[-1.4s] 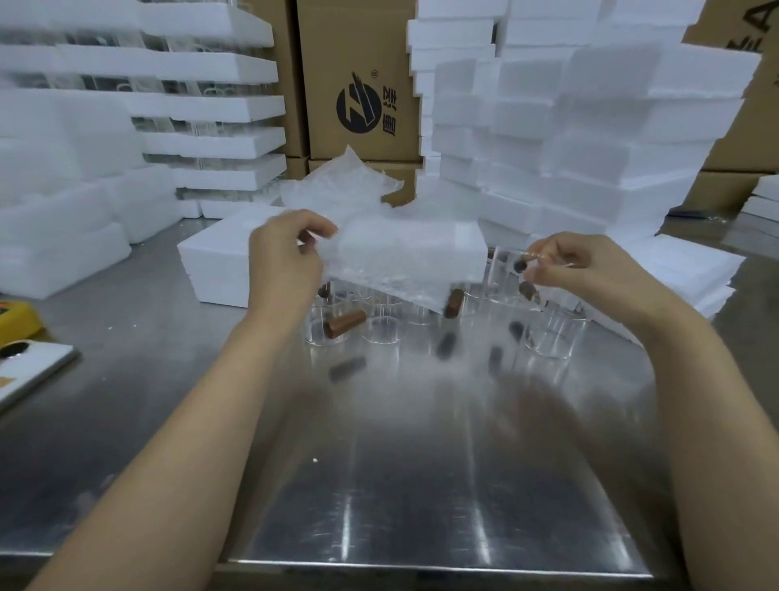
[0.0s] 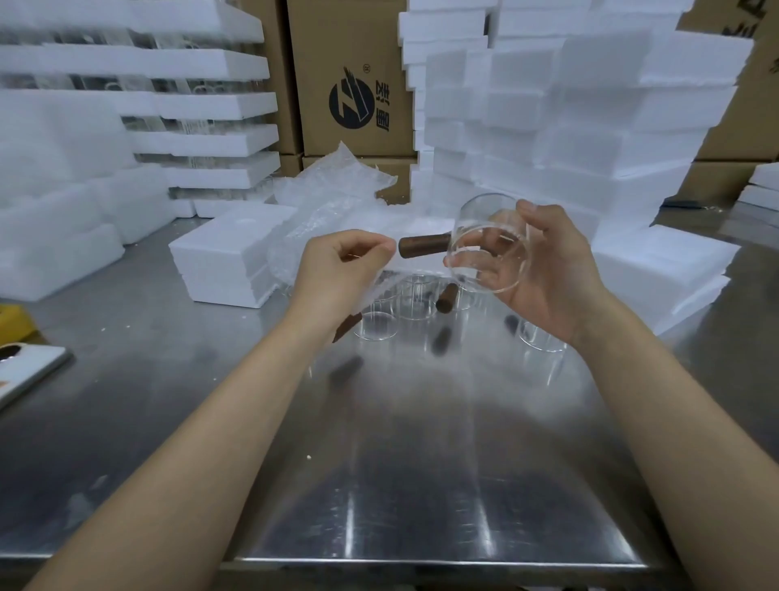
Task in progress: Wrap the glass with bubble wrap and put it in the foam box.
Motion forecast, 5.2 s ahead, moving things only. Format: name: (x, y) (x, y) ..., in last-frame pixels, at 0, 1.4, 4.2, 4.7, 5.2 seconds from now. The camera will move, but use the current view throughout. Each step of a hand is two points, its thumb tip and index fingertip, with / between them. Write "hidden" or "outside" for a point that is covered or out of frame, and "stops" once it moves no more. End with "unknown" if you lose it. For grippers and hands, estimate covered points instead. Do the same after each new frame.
glass cup with wooden handle: (487, 244) (452, 256) (369, 230) (463, 263) (460, 266)
bubble wrap sheet: (335, 250) (386, 209) (375, 200) (469, 267) (460, 261)
left hand: (390, 242)/(397, 241) (464, 262)/(479, 257) (359, 239)/(343, 214) (457, 304)/(442, 252) (441, 265)/(440, 221)
right hand: (505, 207)/(497, 242) (425, 246)/(411, 243) (462, 263)/(448, 252) unknown

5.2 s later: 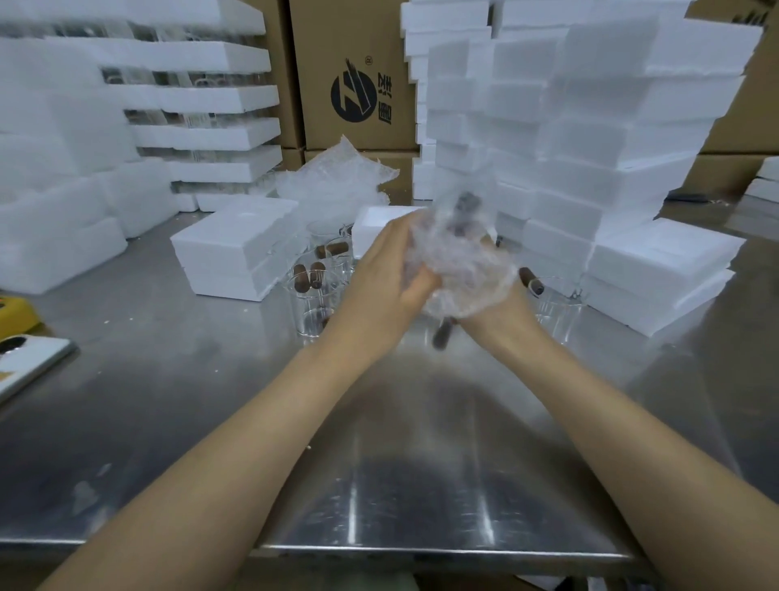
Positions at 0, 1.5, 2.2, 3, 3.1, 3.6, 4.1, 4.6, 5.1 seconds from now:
glass cup with wooden handle: (460, 258) (418, 259) (421, 264) (452, 246) (444, 255) (420, 272) (444, 250) (422, 253) (409, 251)
bubble wrap sheet: (460, 253) (416, 251) (416, 256) (445, 248) (441, 258) (420, 272) (444, 250) (422, 253) (409, 251)
left hand: (440, 257)/(439, 214) (396, 247)/(416, 255) (423, 257)/(440, 250) (447, 276)/(410, 203) (445, 292)/(417, 260) (372, 285)/(376, 288) (439, 278)/(410, 203) (422, 259)/(415, 236) (414, 265)/(407, 233)
right hand: (426, 284)/(420, 265) (415, 262)/(415, 217) (442, 257)/(414, 223) (484, 271)/(464, 204) (480, 282)/(452, 206) (440, 292)/(414, 215) (462, 266)/(451, 199) (437, 278)/(430, 204) (415, 264)/(417, 204)

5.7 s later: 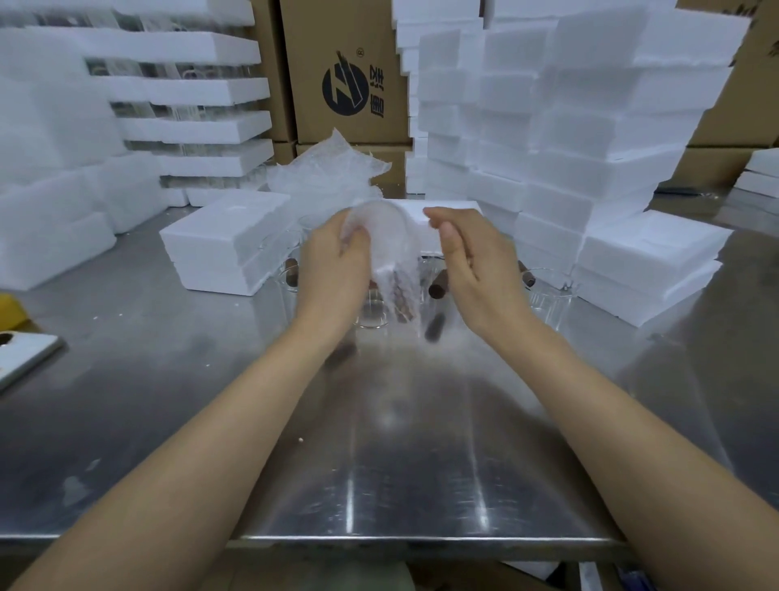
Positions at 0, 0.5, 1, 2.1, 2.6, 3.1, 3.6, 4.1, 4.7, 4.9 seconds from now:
glass cup with wooden handle: (379, 241) (332, 215) (317, 202) (325, 225) (338, 223) (341, 219) (341, 219) hidden hidden hidden
bubble wrap sheet: (383, 250) (338, 221) (325, 199) (333, 217) (344, 217) (347, 212) (347, 212) hidden hidden hidden
white foam box base: (420, 225) (410, 211) (376, 234) (377, 244) stops
white foam box lid: (656, 246) (656, 246) (656, 246) (656, 246) (656, 246) (669, 239) (726, 81) (388, 161) (385, 193) (382, 193)
left hand: (361, 227)/(388, 227) (316, 214)/(321, 198) (299, 186)/(291, 180) (340, 210)/(331, 220) (341, 226)/(329, 200) (357, 251)/(325, 194) (353, 221)/(276, 161) (336, 176)/(277, 143) (329, 191)/(312, 196) (334, 194)/(313, 198)
right hand: (447, 227)/(427, 210) (455, 242)/(444, 222) (403, 270)/(392, 261) (414, 262)/(402, 252) (459, 247)/(431, 242) (618, 269)/(611, 252) (715, 131)/(731, 108) (482, 168)/(483, 139) (447, 226)/(465, 178) (449, 225)/(462, 171)

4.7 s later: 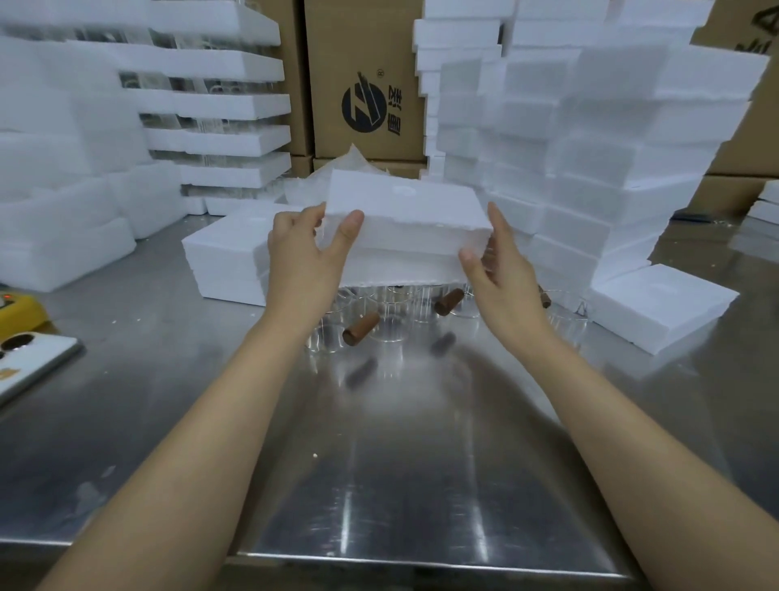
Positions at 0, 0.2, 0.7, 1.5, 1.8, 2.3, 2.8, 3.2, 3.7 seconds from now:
white foam box base: (399, 264) (399, 264) (398, 267) (404, 248) (408, 253) (416, 255) (402, 231) (236, 201) (249, 210)
white foam box lid: (408, 212) (404, 212) (400, 222) (405, 194) (408, 197) (411, 200) (388, 176) (222, 159) (239, 172)
left hand: (352, 208)/(333, 211) (357, 211)/(334, 214) (350, 211)/(333, 237) (324, 185)/(327, 201) (335, 200)/(345, 211) (337, 205)/(360, 210) (316, 191)/(336, 196) (200, 164)/(155, 198) (192, 154)/(172, 208)
right hand: (466, 245)/(485, 199) (467, 244)/(482, 193) (443, 262)/(469, 207) (456, 234)/(496, 171) (470, 228)/(500, 174) (472, 226)/(506, 172) (469, 221)/(509, 154) (423, 276)/(407, 224) (418, 287)/(391, 240)

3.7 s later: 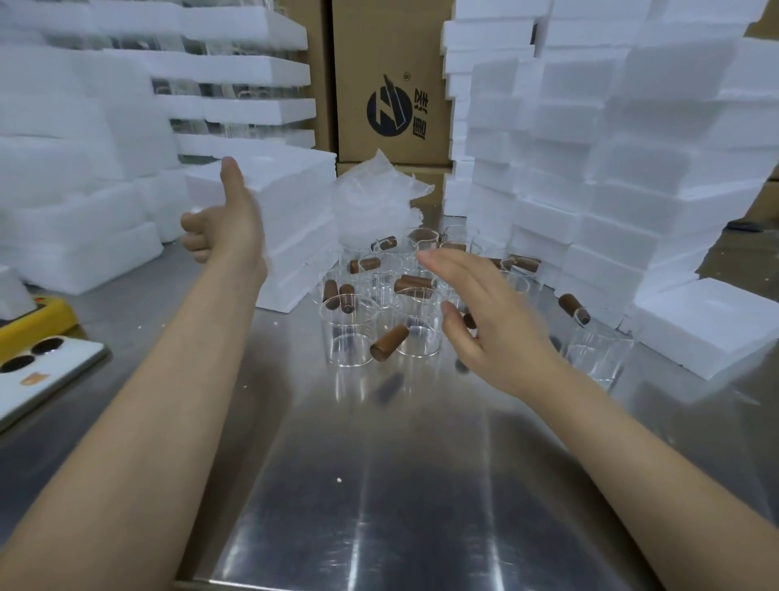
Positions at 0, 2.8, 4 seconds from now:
white foam box base: (712, 324) (493, 234) (492, 401)
white foam box lid: (700, 69) (700, 69) (721, 70)
left hand: (220, 161)/(198, 214) (321, 173)/(338, 152) (471, 360)/(489, 343)
right hand: (448, 301)/(422, 252) (621, 198)/(559, 213) (662, 92)/(699, 35)

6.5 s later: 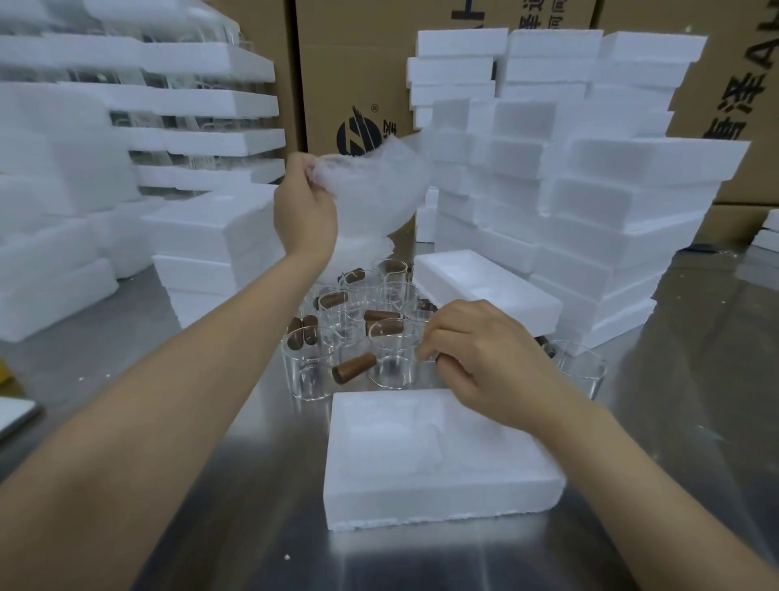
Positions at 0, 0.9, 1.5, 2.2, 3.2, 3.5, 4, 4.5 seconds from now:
bubble wrap sheet: (369, 193) (400, 304) (338, 269) (366, 272) (354, 296) (327, 197) (373, 287) (375, 331)
glass cup with wooden handle: (393, 355) (390, 360) (389, 363) (425, 279) (473, 295) (476, 288) (465, 287) (430, 345)
left hand: (308, 192)/(321, 177) (313, 265)/(300, 205) (282, 294)/(234, 235) (342, 259)/(355, 240) (298, 293)/(282, 275) (229, 209)/(237, 211) (346, 296)/(354, 303) (397, 287)/(404, 295)
right hand: (448, 348)/(426, 359) (482, 291)/(511, 218) (411, 367)/(388, 337) (450, 300)/(432, 290) (458, 268)/(463, 308) (451, 272)/(456, 306) (460, 277)/(446, 304) (422, 298)/(416, 340)

